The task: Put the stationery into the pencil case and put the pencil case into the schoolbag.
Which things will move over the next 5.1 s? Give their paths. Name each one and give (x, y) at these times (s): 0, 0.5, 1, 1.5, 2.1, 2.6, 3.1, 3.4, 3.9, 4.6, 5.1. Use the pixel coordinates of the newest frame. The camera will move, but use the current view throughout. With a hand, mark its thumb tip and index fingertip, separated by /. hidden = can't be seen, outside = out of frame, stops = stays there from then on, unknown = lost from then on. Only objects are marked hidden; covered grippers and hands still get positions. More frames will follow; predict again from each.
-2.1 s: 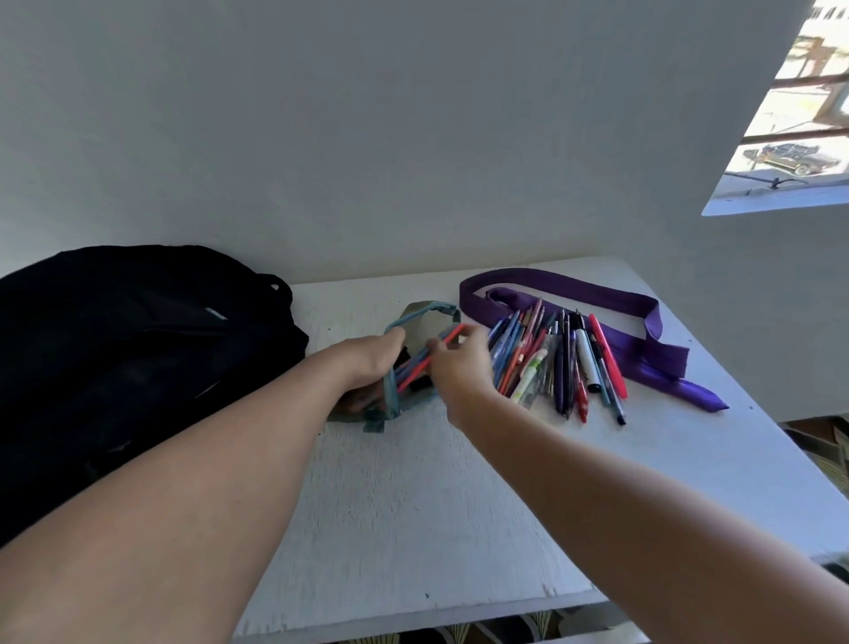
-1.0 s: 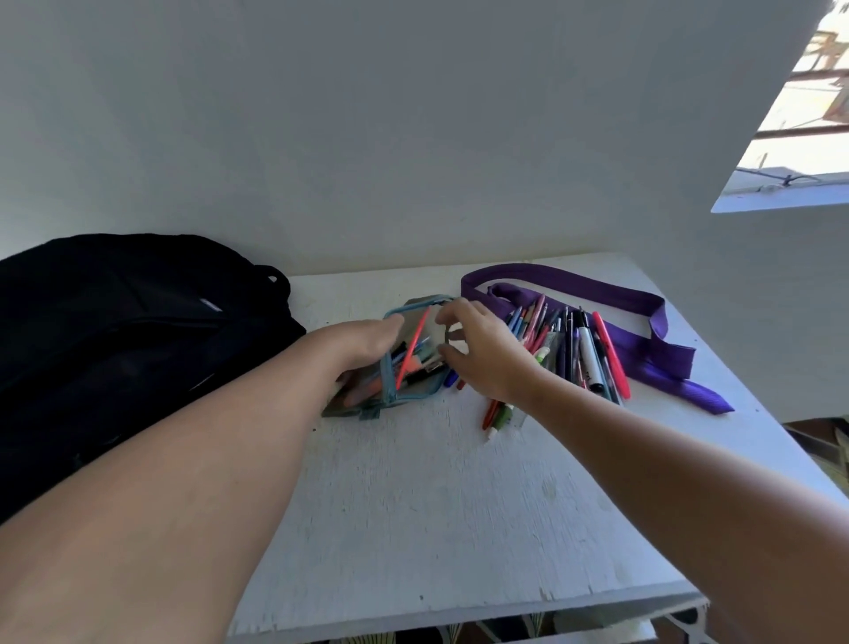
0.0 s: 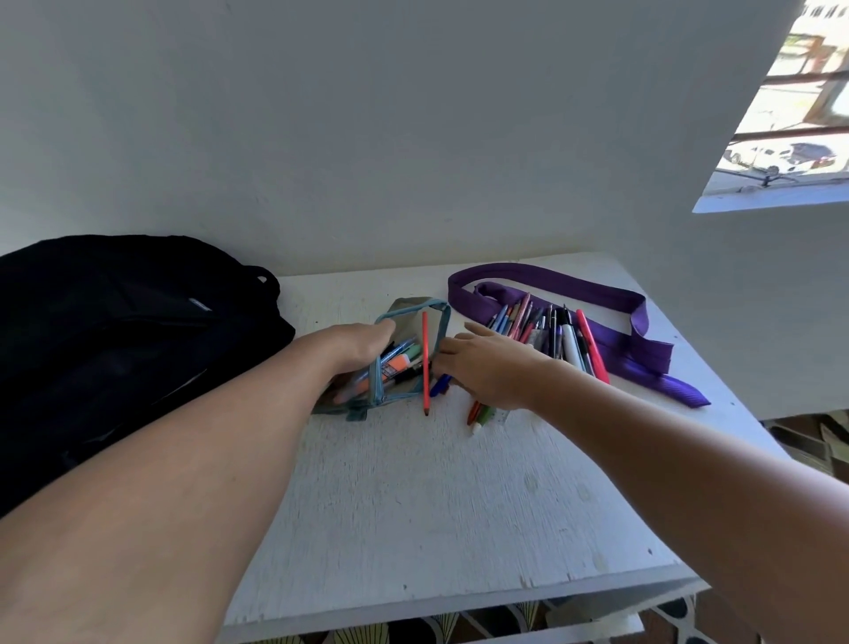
bright orange-red pencil: (426, 361) (423, 364) (424, 359) (424, 355) (403, 367) (341, 326) (338, 339) hidden hidden hidden hidden
blue-capped pens: (442, 384) (414, 352) (423, 340) (417, 381) (415, 383) (380, 324) (376, 324) hidden hidden hidden hidden
bunch of orange and green-white pens: (482, 409) (482, 409) (482, 409) (482, 409) (482, 409) (482, 409) (482, 409) (482, 409) (482, 409) (486, 407) (453, 343)
left hand: (386, 327)/(363, 384) (383, 324)/(364, 392) (384, 320)/(378, 375) (384, 331)/(371, 385) (421, 396)/(385, 376) (391, 353)/(371, 358) (368, 355)/(361, 367) (372, 327)/(369, 340) (398, 331)/(378, 379) (401, 330)/(376, 384) (402, 332)/(375, 386)
right hand: (456, 374)/(427, 364) (434, 354)/(409, 330) (424, 320)/(439, 321) (444, 350)/(453, 351) (434, 362)/(446, 371) (389, 321)/(383, 349) (429, 338)/(416, 326) (423, 310)/(414, 303) (458, 369)/(459, 360) (476, 418)/(459, 406) (447, 341)/(437, 329)

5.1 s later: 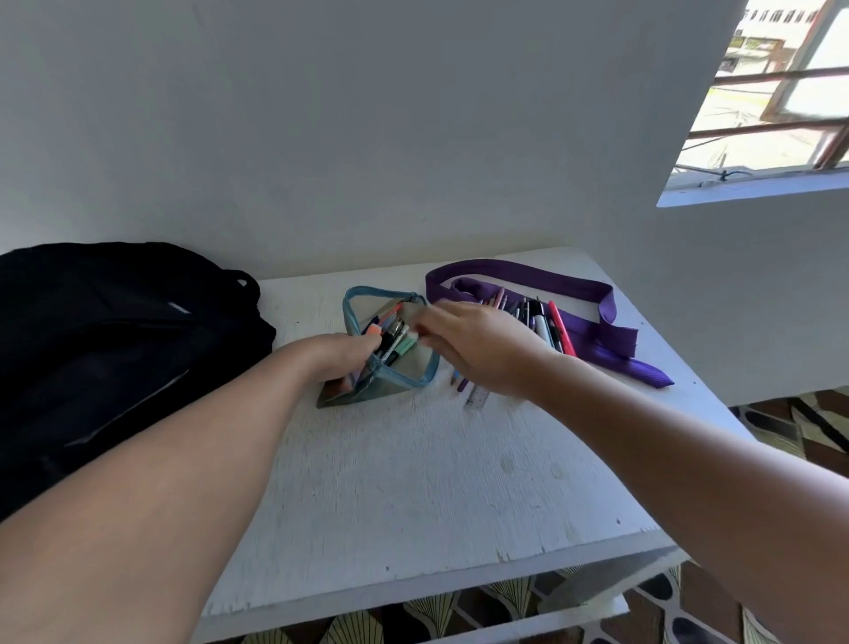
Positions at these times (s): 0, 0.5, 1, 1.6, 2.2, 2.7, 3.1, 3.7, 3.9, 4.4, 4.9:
bunch of orange and green-white pens: (427, 332) (398, 320) (378, 324) (396, 344) (398, 343) (397, 345) (397, 344) (394, 341) (401, 340) (407, 344) (407, 345)
bunch of light blue pens: (468, 316) (468, 316) (468, 316) (468, 316) (460, 357) (435, 334) (417, 286) (386, 336) stops
bunch of pink and purple pens: (484, 321) (484, 321) (484, 321) (484, 321) (484, 321) (484, 321) (484, 321) (484, 321) (484, 321) (465, 360) (454, 376)
left hand: (381, 327)/(357, 379) (373, 324)/(362, 378) (378, 293)/(361, 342) (378, 313)/(340, 337) (381, 316)/(341, 334) (382, 317)/(341, 337) (381, 312)/(348, 345) (379, 299)/(374, 323) (382, 303)/(373, 325) (388, 310)/(372, 332) (388, 312)/(366, 339)
right hand: (421, 330)/(413, 321) (435, 288)/(439, 292) (373, 337)/(379, 331) (459, 350)/(440, 349) (473, 351)/(453, 356) (451, 344)/(418, 328) (435, 262)/(446, 249) (400, 316)/(408, 309) (461, 324)/(454, 322) (474, 355)/(458, 348) (451, 385)/(437, 385)

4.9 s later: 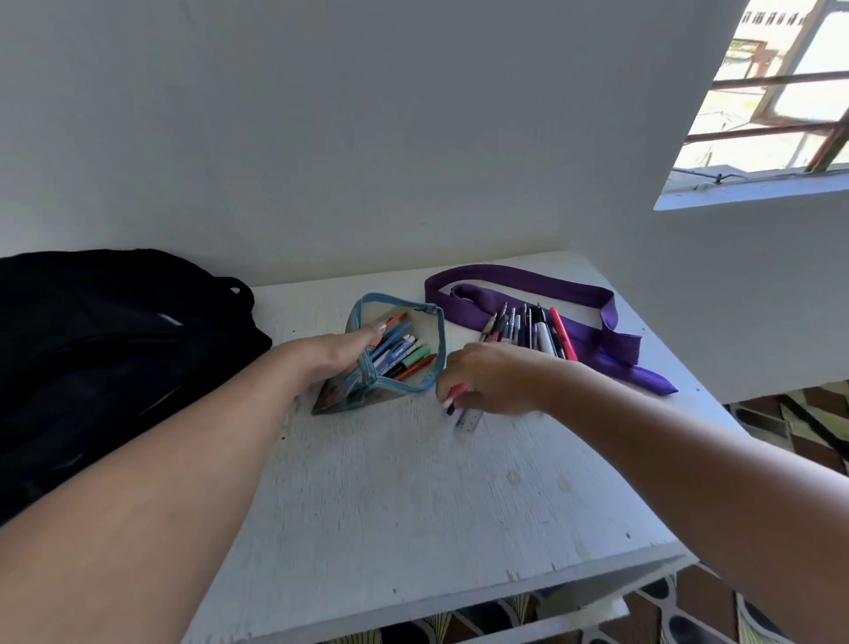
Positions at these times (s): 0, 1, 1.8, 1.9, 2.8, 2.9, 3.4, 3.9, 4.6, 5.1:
bunch of light blue pens: (391, 351) hidden hidden hidden (407, 315) (405, 317) (393, 322) (397, 331) hidden hidden
bunch of pink and purple pens: (459, 390) (403, 341) (390, 324) (387, 337) hidden hidden hidden hidden hidden hidden
clear pen with pale tip: (488, 328) (488, 328) (488, 328) (488, 328) (454, 355) (452, 356) (431, 302) (409, 338) hidden hidden
clear plastic ruler: (472, 413) (472, 413) (472, 413) (472, 413) (472, 413) (472, 413) (472, 413) (472, 413) (470, 411) (451, 304)
left hand: (389, 323)/(366, 350) (383, 317)/(376, 341) (370, 303)/(372, 318) (380, 301)/(384, 329) (408, 310)/(389, 341) (405, 310)/(390, 340) (397, 301)/(394, 335) (403, 305)/(397, 345) (405, 315)/(389, 343) (402, 310)/(391, 336)
right hand: (454, 397)/(439, 396) (411, 331)/(417, 328) (393, 316)/(399, 324) (383, 314)/(397, 320) (453, 354)/(434, 341) (452, 354)/(432, 335) (440, 290)/(464, 285) (441, 369)/(451, 352) (470, 412)/(474, 333) (494, 285)/(499, 277)

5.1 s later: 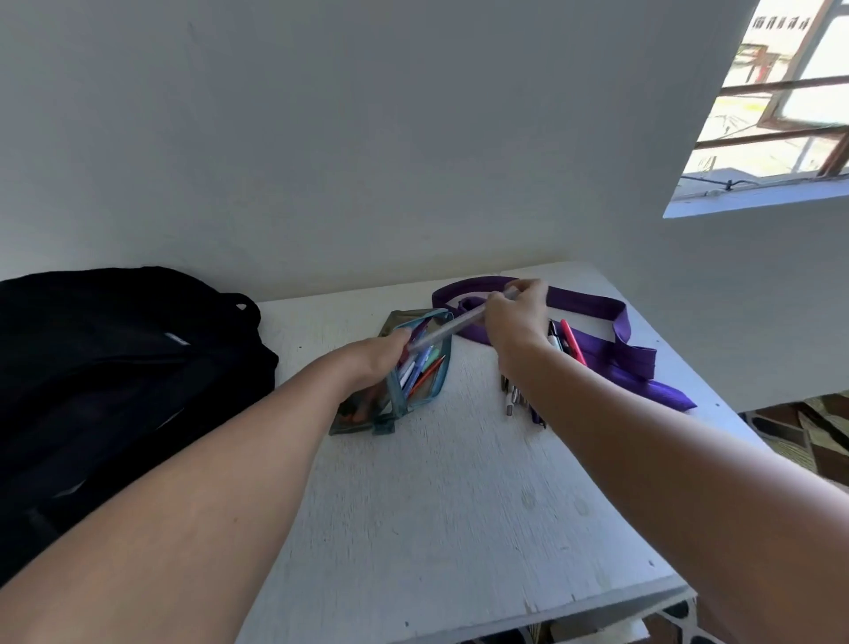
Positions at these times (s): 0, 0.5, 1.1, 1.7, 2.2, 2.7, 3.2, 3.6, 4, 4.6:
mesh pencil case with teal zipper: (395, 374) (385, 375) (393, 357) (433, 385) (432, 386) (432, 386) (432, 386) (421, 389) (419, 382) (404, 364)
clear plastic ruler: (460, 323) (402, 349) (397, 335) hidden hidden hidden hidden hidden hidden hidden
bunch of dark navy pens: (528, 380) (528, 380) (528, 380) (528, 380) (549, 397) (560, 394) (555, 312) (452, 356) (445, 359) (398, 343)
left hand: (409, 326)/(397, 351) (402, 318)/(397, 340) (382, 323)/(385, 351) (424, 345)/(424, 384) (422, 345)/(426, 387) (426, 345)/(429, 386) (428, 344)/(432, 390) (429, 328)/(438, 363) (398, 316)/(376, 336) (389, 323)/(391, 352)
right hand: (502, 299)/(508, 290) (419, 330)/(418, 317) (445, 321)/(440, 319) (537, 326)/(544, 336) (521, 362)/(545, 373) (528, 367)/(545, 376) (509, 292)/(512, 316) (425, 359)/(435, 383) (466, 384)/(477, 361) (418, 353)/(445, 293)

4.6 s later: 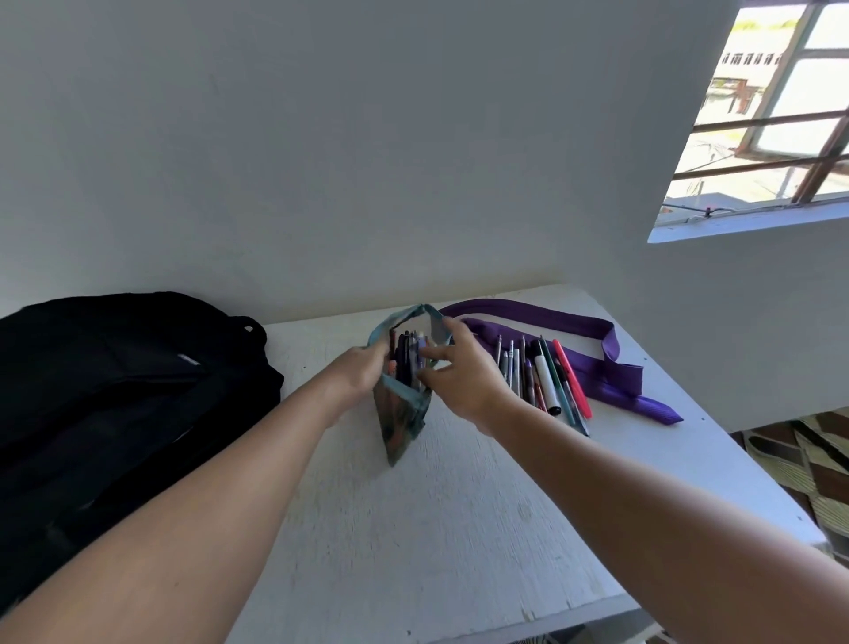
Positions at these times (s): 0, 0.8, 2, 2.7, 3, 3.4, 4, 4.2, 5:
mesh pencil case with teal zipper: (406, 382) (418, 400) (411, 401) (409, 401) (397, 400) (396, 400) (392, 400) (393, 401) (393, 392)
bunch of slim grey pens: (503, 357) (492, 373) (449, 353) (442, 361) (420, 362) (424, 372) (420, 364) (421, 369) (427, 386)
left hand: (391, 343)/(393, 372) (413, 358)/(406, 391) (408, 343)/(404, 374) (407, 337)/(387, 351) (398, 343)/(375, 362) (394, 344)/(374, 363) (388, 332)/(387, 344) (407, 331)/(409, 358) (376, 348)/(388, 377)
right hand: (419, 372)/(444, 315) (490, 371)/(518, 382) (431, 369)/(431, 387) (448, 389)/(446, 368) (428, 371)/(439, 352) (436, 376)/(431, 358) (401, 374)/(431, 336) (397, 403)/(389, 365) (430, 410)/(451, 359)

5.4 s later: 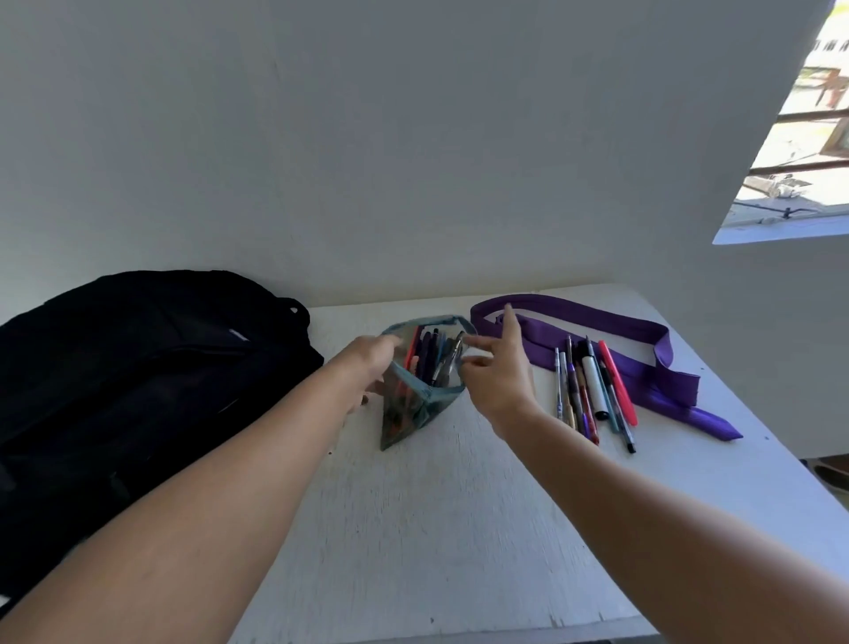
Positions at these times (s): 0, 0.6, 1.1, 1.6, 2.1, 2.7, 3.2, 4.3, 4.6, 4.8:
mesh pencil case with teal zipper: (419, 378) (473, 388) (481, 390) (479, 390) (461, 397) stops
white marker with black cap: (594, 384) (594, 384) (593, 376) (581, 335) (477, 373) (456, 388) (456, 392) (447, 384) stops
pair of clear silver pens: (561, 385) (561, 385) (561, 385) (561, 385) (561, 385) (561, 385) (537, 383) (507, 349) stops
left hand: (398, 336)/(404, 353) (480, 361)/(458, 366) (490, 354)/(454, 362) (485, 342)/(451, 361) (468, 331)/(445, 366) (482, 338)/(453, 359) (479, 341)/(450, 364) (466, 327)/(435, 349) (482, 338)/(448, 356) (487, 348)/(452, 359)
right hand: (469, 370)/(512, 303) (511, 382)/(530, 345) (594, 379)/(614, 400) (571, 343)/(580, 366) (467, 375)/(492, 408) (514, 352)/(523, 370) (524, 377)/(556, 388) (483, 354)/(481, 369) (487, 354)/(493, 376) (490, 345)/(488, 366)

